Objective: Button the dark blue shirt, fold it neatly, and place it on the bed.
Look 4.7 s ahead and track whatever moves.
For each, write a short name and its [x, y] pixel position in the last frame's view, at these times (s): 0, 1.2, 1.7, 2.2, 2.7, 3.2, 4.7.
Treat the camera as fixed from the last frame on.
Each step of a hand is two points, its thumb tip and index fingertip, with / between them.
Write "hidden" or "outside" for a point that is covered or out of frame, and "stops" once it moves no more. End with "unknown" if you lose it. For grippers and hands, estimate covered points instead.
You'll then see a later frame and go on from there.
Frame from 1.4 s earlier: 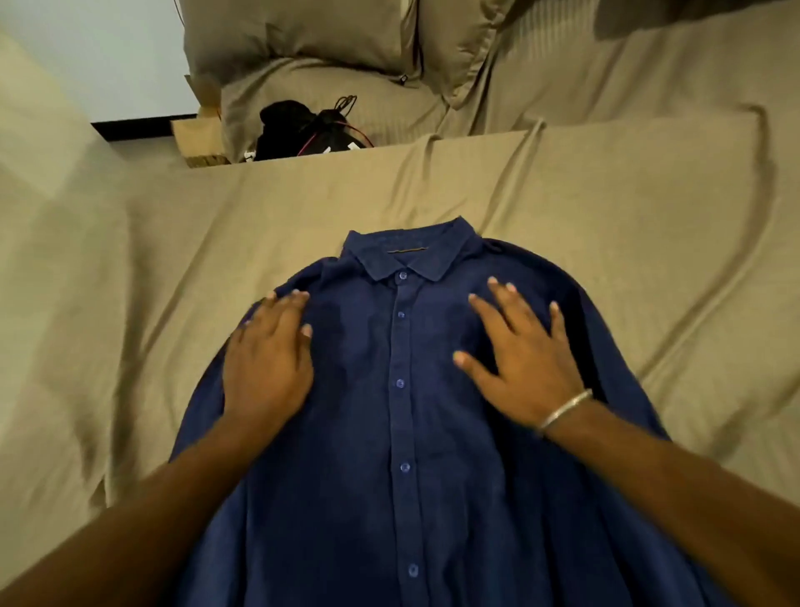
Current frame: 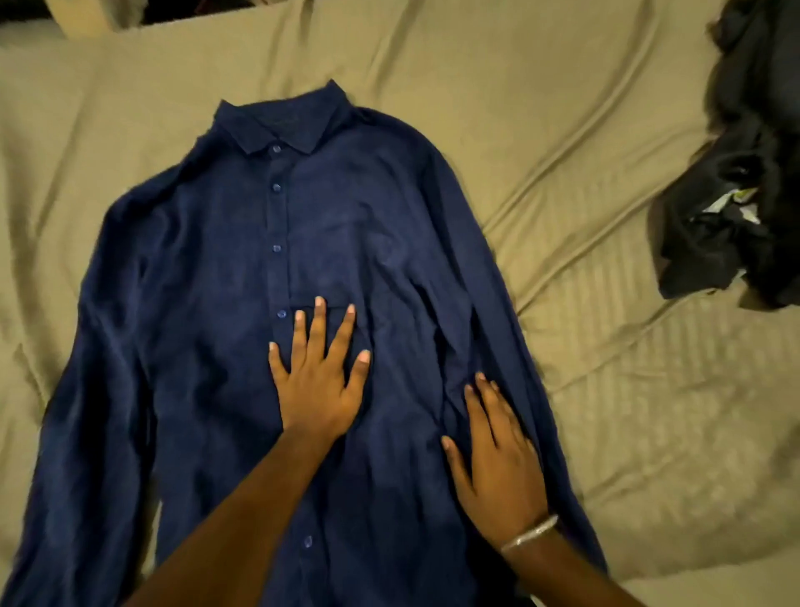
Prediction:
dark blue button-up shirt: [294, 344] [346, 331] [444, 288] [472, 290] [388, 338] [350, 368] [293, 388]
left hand: [363, 352]/[344, 309] [606, 338]/[621, 299] [654, 287]/[652, 287] [671, 279]/[661, 254] [523, 379]/[494, 350] [449, 397]/[449, 377] [150, 601]/[145, 593]
right hand: [447, 434]/[472, 387] [666, 450]/[679, 420] outside outside [598, 462]/[578, 465] [539, 533]/[527, 530] [549, 593]/[548, 582]

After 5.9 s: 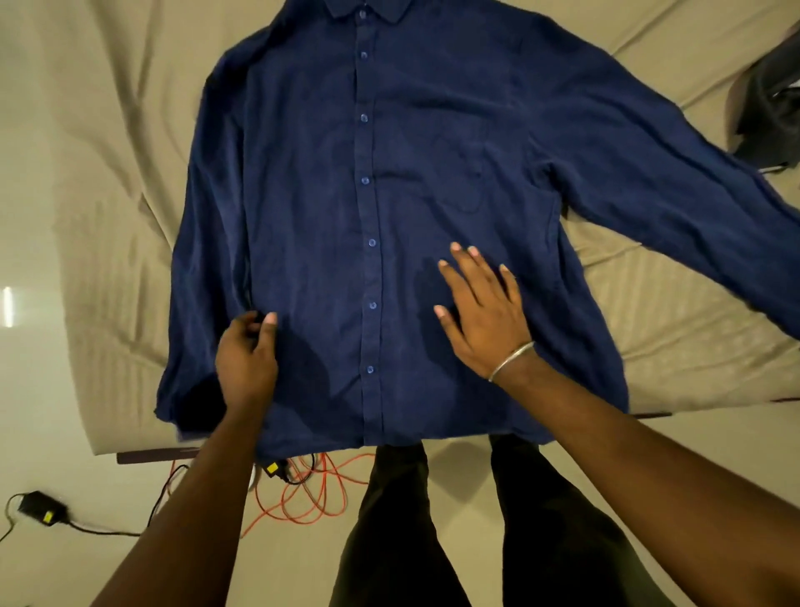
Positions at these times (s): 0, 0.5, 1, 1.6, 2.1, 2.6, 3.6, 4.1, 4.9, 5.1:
dark blue button-up shirt: [381, 225] [383, 226] [383, 217] [323, 206] [448, 205] [558, 202] [587, 173] [666, 160] [542, 210] [535, 204]
left hand: [267, 314]/[259, 317] [228, 306]/[227, 311] [161, 298]/[170, 317] [169, 327]/[164, 277] [582, 210]/[566, 165] [726, 207]/[655, 157] [728, 190]/[707, 188] outside [552, 90]/[524, 84] [524, 73]/[514, 75]
right hand: [441, 306]/[447, 264] [364, 294]/[377, 248] [323, 299]/[329, 247] [315, 298]/[324, 244] [549, 305]/[590, 229] [663, 273]/[708, 263] outside outside outside outside

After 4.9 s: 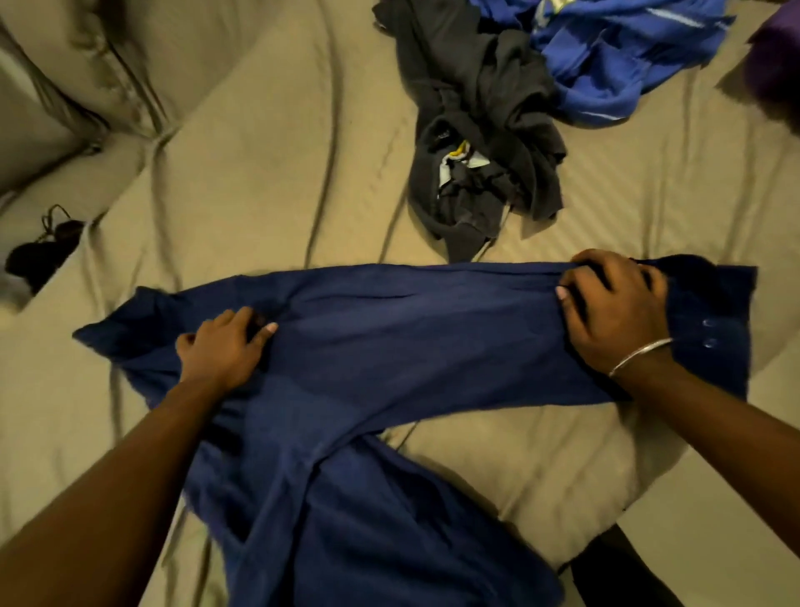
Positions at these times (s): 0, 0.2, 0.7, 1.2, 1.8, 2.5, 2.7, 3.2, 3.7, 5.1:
dark blue button-up shirt: [331, 419] [321, 420] [312, 403] [321, 422] [297, 452] [314, 463] [311, 456] [293, 470] [287, 476] [286, 475]
left hand: [272, 323]/[257, 327] [246, 325]/[239, 333] [247, 260]/[247, 264] [284, 343]/[270, 344] [289, 420]/[284, 434] [311, 410]/[316, 418] [281, 519]/[252, 529] outside outside outside
right hand: [568, 287]/[572, 282] [571, 284]/[574, 279] [604, 261]/[608, 258] [456, 421]/[458, 421] [290, 537]/[309, 522] [437, 562]/[452, 566] [419, 566]/[435, 571] [416, 577]/[440, 579] [440, 601]/[447, 575] [397, 537]/[421, 530]

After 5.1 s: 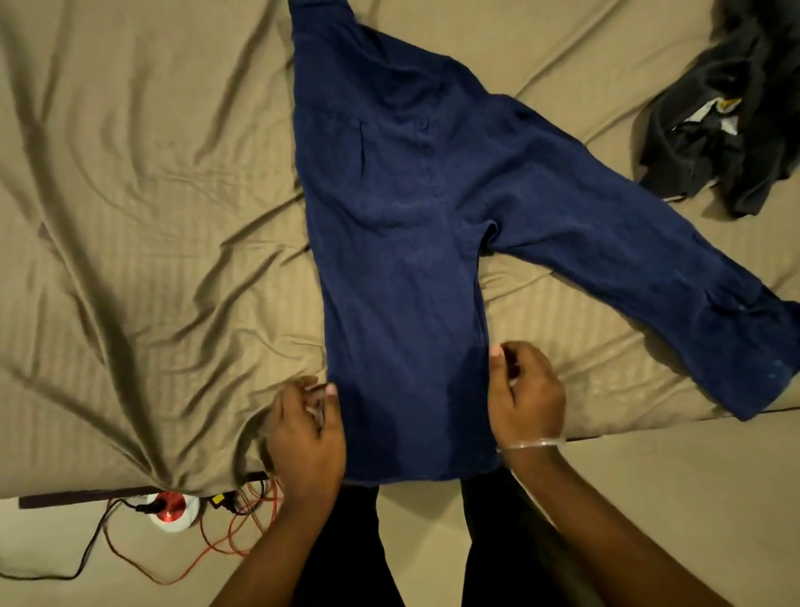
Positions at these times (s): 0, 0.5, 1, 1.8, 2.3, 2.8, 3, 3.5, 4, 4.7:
dark blue button-up shirt: [400, 250] [394, 259] [394, 254] [399, 252] [400, 247] [400, 247] [409, 245] [418, 224] [432, 236] [406, 259]
left hand: [329, 386]/[316, 390] [315, 308]/[311, 323] [365, 291]/[330, 255] [315, 406]/[305, 398] [407, 356]/[353, 309] [535, 335]/[509, 246] [591, 349]/[597, 237] [588, 353]/[604, 235] [590, 293]/[583, 293] [394, 447]/[387, 433]
right hand: [499, 344]/[497, 355] [491, 275]/[506, 259] [429, 202]/[450, 155] [466, 392]/[488, 376] [425, 351]/[447, 301] [591, 314]/[602, 295] [720, 313]/[757, 303] [756, 343]/[793, 348] [710, 389]/[732, 364] [378, 555]/[378, 522]

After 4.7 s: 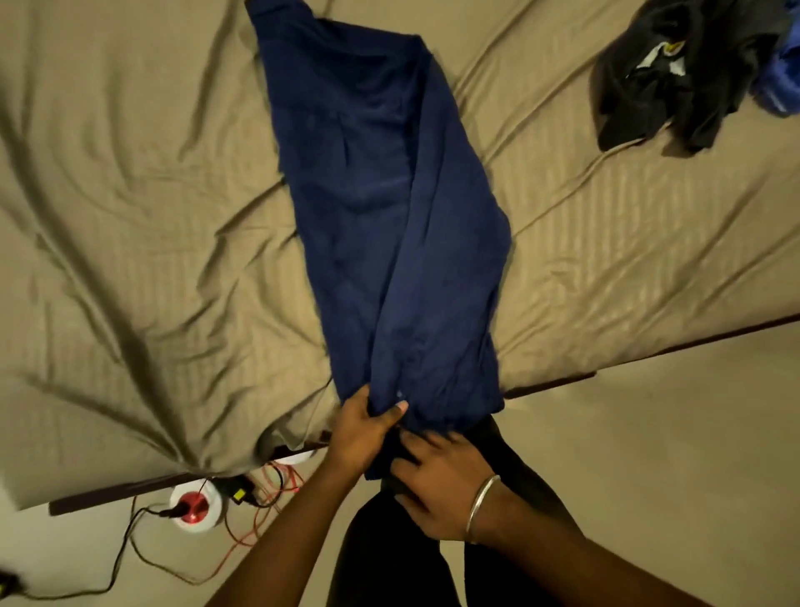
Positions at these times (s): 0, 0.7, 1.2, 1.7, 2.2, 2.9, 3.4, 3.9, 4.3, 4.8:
dark blue button-up shirt: [394, 232] [396, 232] [401, 262] [393, 226] [397, 213] [405, 282] [388, 211] [377, 218] stops
left hand: [405, 401]/[397, 390] [387, 411]/[369, 400] [387, 436]/[381, 434] [328, 351]/[339, 350] [354, 333]/[339, 341] [353, 423]/[366, 387] [339, 243]/[317, 260] [301, 292]/[292, 291] [359, 226]/[349, 197] [359, 226]/[347, 196]
right hand: [402, 497]/[399, 469] [463, 375]/[464, 370] [477, 401]/[474, 399] [502, 322]/[496, 325] [456, 303]/[482, 318] [509, 334]/[516, 306] [472, 205]/[501, 201] [471, 218]/[459, 228] [454, 190]/[454, 206] [464, 278]/[463, 275]

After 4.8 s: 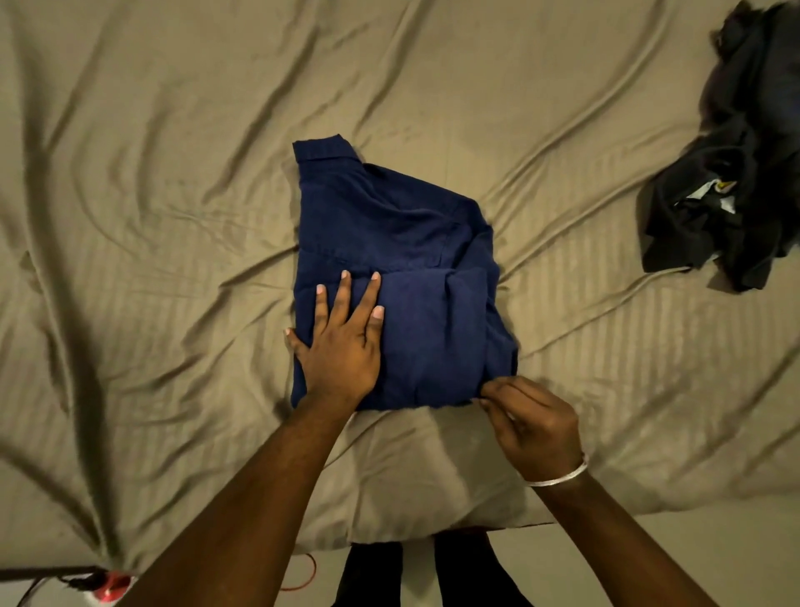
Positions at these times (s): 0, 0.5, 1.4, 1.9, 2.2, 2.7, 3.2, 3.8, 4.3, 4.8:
dark blue button-up shirt: [398, 290] [398, 297] [400, 420] [383, 346] [359, 363] [371, 360] [376, 358] [370, 360] [355, 362] [346, 372]
left hand: [378, 307]/[371, 272] [341, 318]/[293, 306] [260, 453]/[289, 433] [307, 331]/[283, 344] [263, 366]/[267, 364] [324, 296]/[326, 288] [328, 300]/[330, 282] [324, 300]/[332, 281] [268, 334]/[253, 344] [293, 339]/[305, 351]
right hand: [489, 389]/[487, 384] [469, 289]/[490, 298] [525, 413]/[508, 419] [460, 306]/[477, 327] [459, 331]/[444, 360] [432, 283]/[439, 295] [375, 412]/[408, 404] [415, 370]/[452, 379] [431, 304]/[445, 287] [397, 326]/[419, 329]

